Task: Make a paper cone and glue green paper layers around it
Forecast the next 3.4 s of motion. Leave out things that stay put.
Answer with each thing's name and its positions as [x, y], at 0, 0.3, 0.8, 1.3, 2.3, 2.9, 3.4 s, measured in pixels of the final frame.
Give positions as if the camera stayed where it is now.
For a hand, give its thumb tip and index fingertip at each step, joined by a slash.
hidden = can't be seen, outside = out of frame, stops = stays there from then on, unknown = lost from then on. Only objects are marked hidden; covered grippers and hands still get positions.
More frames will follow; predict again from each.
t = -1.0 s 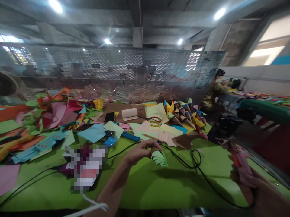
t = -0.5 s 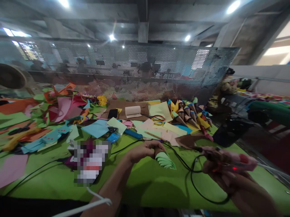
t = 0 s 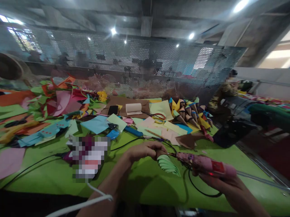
pink hot glue gun: [214, 164] [204, 166] [203, 167] [202, 167] [206, 160] [228, 152] [226, 165]
green layered paper cone: [168, 165] [168, 165] [169, 165] [169, 166] [170, 166] [170, 159] [172, 149]
left hand: [154, 159]/[166, 156] [153, 160]/[166, 156] [154, 160]/[166, 157] [155, 161]/[167, 158] [154, 161]/[166, 157] [156, 159]/[168, 153] [159, 156]/[166, 148]

